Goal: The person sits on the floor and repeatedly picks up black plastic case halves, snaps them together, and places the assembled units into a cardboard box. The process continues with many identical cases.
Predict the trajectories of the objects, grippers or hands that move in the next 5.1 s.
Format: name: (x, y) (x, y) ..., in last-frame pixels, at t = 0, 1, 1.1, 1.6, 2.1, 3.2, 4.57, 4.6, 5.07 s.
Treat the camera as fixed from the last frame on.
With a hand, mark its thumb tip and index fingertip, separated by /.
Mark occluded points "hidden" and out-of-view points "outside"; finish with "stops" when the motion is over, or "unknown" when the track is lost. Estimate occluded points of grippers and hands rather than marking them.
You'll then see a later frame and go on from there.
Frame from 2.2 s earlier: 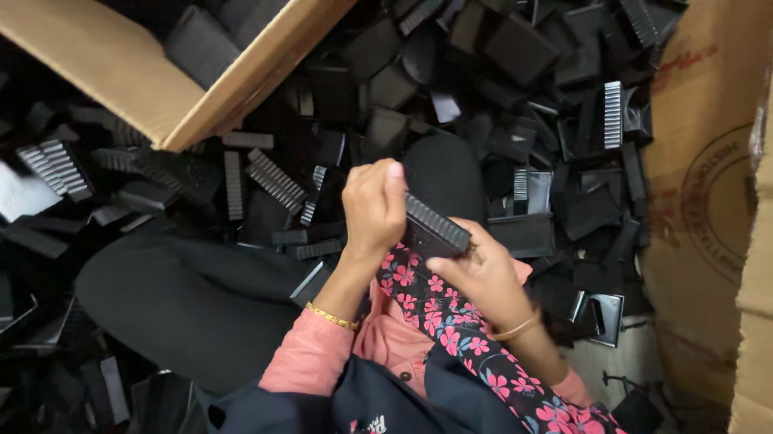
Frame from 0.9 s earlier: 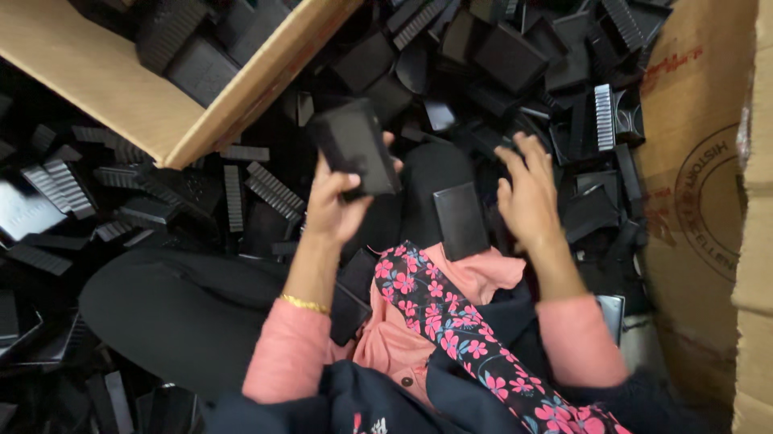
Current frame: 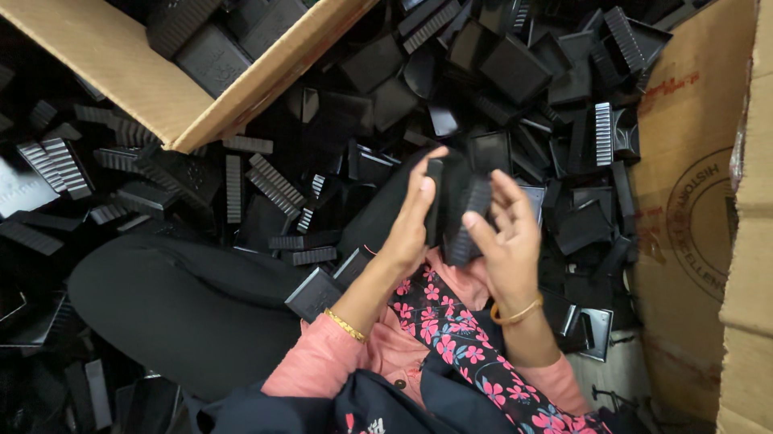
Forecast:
black ribbed case half: (432, 199) (479, 201) hidden hidden hidden hidden hidden hidden hidden
black plastic case half: (469, 219) (489, 198) hidden hidden hidden hidden hidden hidden hidden
black plastic case half: (462, 231) (462, 231) (462, 231) (463, 224) (452, 209) (448, 223) hidden hidden hidden
black ribbed case half: hidden hidden hidden (345, 124) (428, 214) (444, 231) (227, 48) stops
black ribbed case half: hidden hidden hidden hidden hidden hidden (395, 208) (398, 208) (421, 227)
black plastic case half: hidden hidden hidden hidden hidden hidden (421, 196) (418, 198) (427, 218)
left hand: (425, 177)/(445, 152) (461, 128)/(428, 135) (361, 25)/(323, 31) (345, 161)/(337, 134) (414, 196)/(423, 155) (430, 167)/(408, 184) (373, 163)/(402, 150) (381, 164)/(406, 152) (401, 172)/(384, 190)
right hand: (466, 218)/(494, 174) (473, 238)/(494, 199) (476, 231)/(516, 181) (445, 251)/(482, 201) (459, 235)/(459, 188) (444, 255)/(459, 224) (426, 245)/(445, 195) (417, 247)/(435, 196) (440, 253)/(442, 224)

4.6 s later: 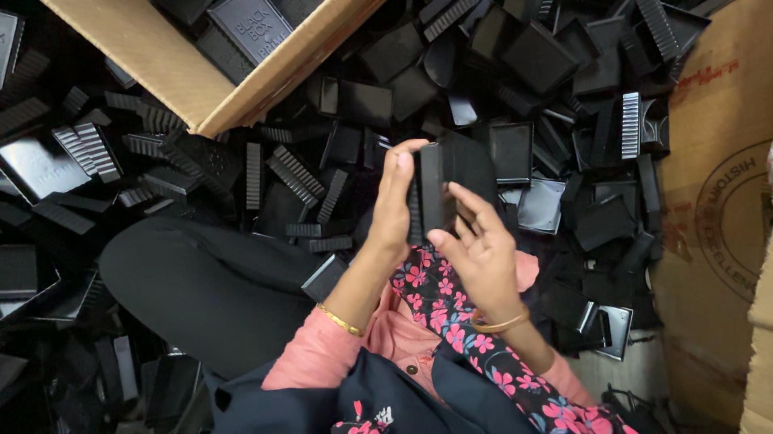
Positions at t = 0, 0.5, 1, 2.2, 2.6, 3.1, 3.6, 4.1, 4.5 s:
black ribbed case half: (415, 199) (439, 218) hidden hidden hidden hidden hidden hidden hidden
black plastic case half: (436, 189) (445, 209) hidden hidden hidden hidden hidden hidden hidden
black ribbed case half: hidden hidden hidden (376, 188) (344, 207) (383, 223) (357, 240) (357, 240) (370, 240)
black ribbed case half: hidden hidden hidden (444, 234) (422, 261) (422, 261) (419, 215) (414, 214) (438, 228)
black plastic case half: (364, 102) (364, 102) (364, 102) (364, 102) (371, 107) (485, 150) (488, 197) (427, 211) (441, 220)
left hand: (400, 154)/(425, 143) (419, 162)/(402, 180) (333, 24)/outside (355, 160)/(349, 140) (302, 187)/(317, 156) (390, 229)/(396, 196) (419, 220)/(423, 171) (400, 176)/(428, 164) (424, 175)/(402, 191)
right hand: (434, 238)/(453, 187) (457, 245)/(460, 215) (516, 184)/(540, 155) (461, 257)/(462, 218) (390, 115)/(400, 82) (520, 183)/(508, 151) (477, 223)/(511, 196) (420, 255)/(446, 195) (449, 253)/(452, 217)

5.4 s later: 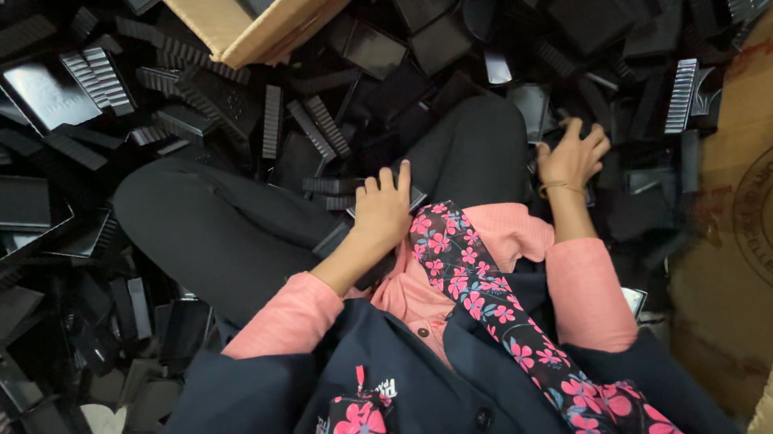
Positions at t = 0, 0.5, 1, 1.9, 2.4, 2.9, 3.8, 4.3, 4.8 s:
black ribbed case half: (405, 199) (405, 164) (420, 223) (420, 223) (420, 223) (420, 223) (416, 150) (395, 168) (426, 197)
black plastic case half: hidden (598, 101) (510, 168) (448, 171) (433, 199) (418, 131) hidden hidden hidden
black ribbed case half: hidden hidden hidden (404, 139) (425, 202) (411, 134) hidden hidden hidden
black plastic case half: hidden hidden hidden hidden hidden hidden (476, 185) (427, 167) (430, 191)
left hand: (407, 207)/(405, 156) (394, 118)/(415, 116) (412, 142)/(407, 118) (410, 134)/(412, 106) (406, 147)/(409, 145) (371, 88)/(320, 67) (389, 126)/(372, 80) (373, 124)/(416, 102) (379, 128)/(396, 158)
right hand: (542, 147)/(571, 120) (581, 128)/(595, 117) (499, 204)/(516, 176) (440, 198)/(468, 141) (433, 209)/(417, 178) (443, 220)/(453, 165) (474, 222)/(499, 153) (424, 199)/(454, 145) (430, 223)/(439, 200)

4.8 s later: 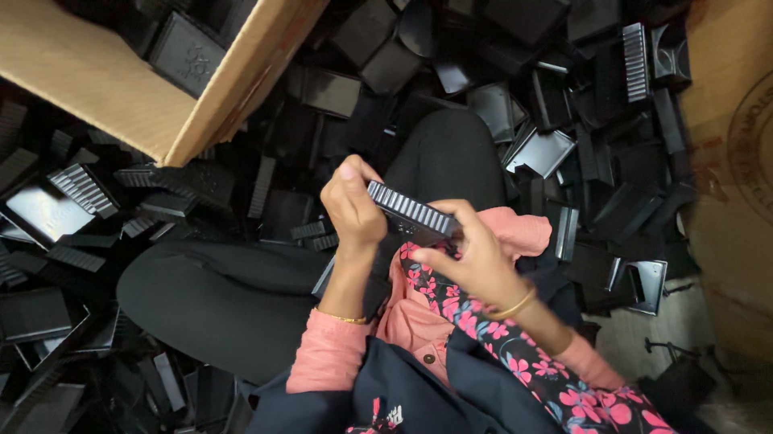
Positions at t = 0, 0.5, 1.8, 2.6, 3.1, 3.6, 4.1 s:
black ribbed case half: (411, 217) hidden (167, 54) stops
black plastic case half: hidden (536, 187) (432, 211) hidden hidden hidden hidden
black ribbed case half: hidden hidden hidden hidden (376, 158) (403, 185) (424, 204)
black plastic case half: hidden hidden hidden (446, 81) (411, 131) (428, 180) (436, 202)
left hand: (348, 164)/(375, 185) (140, 36)/(89, 6) (404, 157)/(398, 174) (357, 134)/(316, 120) (383, 142)/(382, 105) (372, 140)/(410, 132) (402, 146)/(415, 160)
right hand: (424, 239)/(429, 214) (521, 189)/(544, 162) (436, 227)/(424, 201) (424, 107)/(435, 95) (409, 141)/(415, 99) (424, 216)/(444, 158) (433, 221)/(426, 183)

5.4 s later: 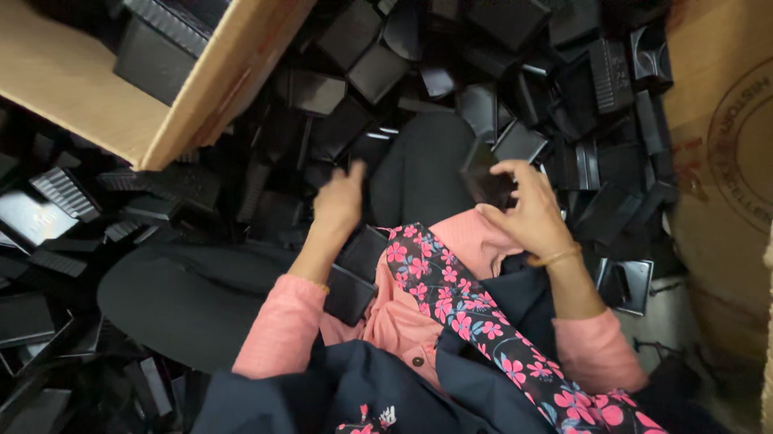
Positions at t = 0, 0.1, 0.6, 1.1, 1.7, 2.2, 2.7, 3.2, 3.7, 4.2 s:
black plastic case half: (486, 177) (482, 179) (436, 181) (422, 197) hidden hidden hidden hidden hidden hidden
black ribbed case half: (360, 157) (346, 128) (398, 188) (414, 200) hidden hidden hidden hidden hidden hidden
black ribbed case half: (364, 252) (364, 252) (364, 252) (364, 252) (364, 252) (365, 246) (405, 199) (431, 193) (433, 204) hidden
black plastic case half: hidden hidden hidden hidden hidden hidden (504, 181) (444, 191) (439, 194) hidden
left hand: (348, 192)/(356, 158) (350, 172)/(355, 137) (368, 141)/(395, 132) (391, 148)/(413, 153) (211, 47)/(168, 15) (370, 229)/(374, 208) (361, 145)/(407, 134) (409, 145)/(446, 137) (380, 140)/(398, 168) (108, 22)/(126, 27)
right hand: (478, 210)/(496, 162) (463, 217)/(488, 155) (426, 219)/(454, 155) (425, 222)/(422, 184) (501, 176)/(514, 151) (528, 180)/(533, 173) (496, 188)/(507, 178) (441, 220)/(464, 174) (445, 237)/(464, 208) (563, 104)/(627, 55)

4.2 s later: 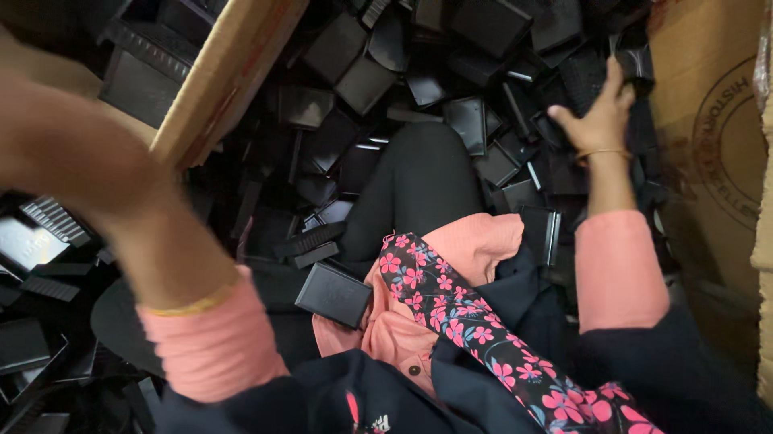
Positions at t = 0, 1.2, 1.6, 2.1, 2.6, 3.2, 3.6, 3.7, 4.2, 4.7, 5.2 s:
black ribbed case half: hidden (406, 191) (405, 197) (404, 207) (405, 193) (410, 188) (402, 180) (400, 184) (425, 198) (417, 199) (94, 87)
black plastic case half: hidden (465, 163) (417, 192) (411, 200) (409, 184) (425, 184) (428, 175) (424, 177) (435, 194) (423, 191) (97, 79)
left hand: (95, 48)/(113, 52) (360, 148)/(403, 136) (368, 150)/(408, 141) (325, 148)/(373, 174) (328, 143)/(370, 153) (376, 145)/(416, 130) (363, 136)/(417, 118) (362, 140)/(414, 121) (384, 144)/(418, 143) (349, 132)/(357, 154) (423, 139)/(390, 91)
right hand: (553, 104)/(614, 54) (445, 201)/(460, 156) (425, 236)/(431, 189) (415, 241)/(438, 201) (429, 218)/(447, 176) (433, 236)/(444, 182) (424, 231)/(457, 170) (422, 235)/(449, 178) (445, 238)/(442, 189) (438, 226)/(452, 190) (505, 130)/(505, 126)

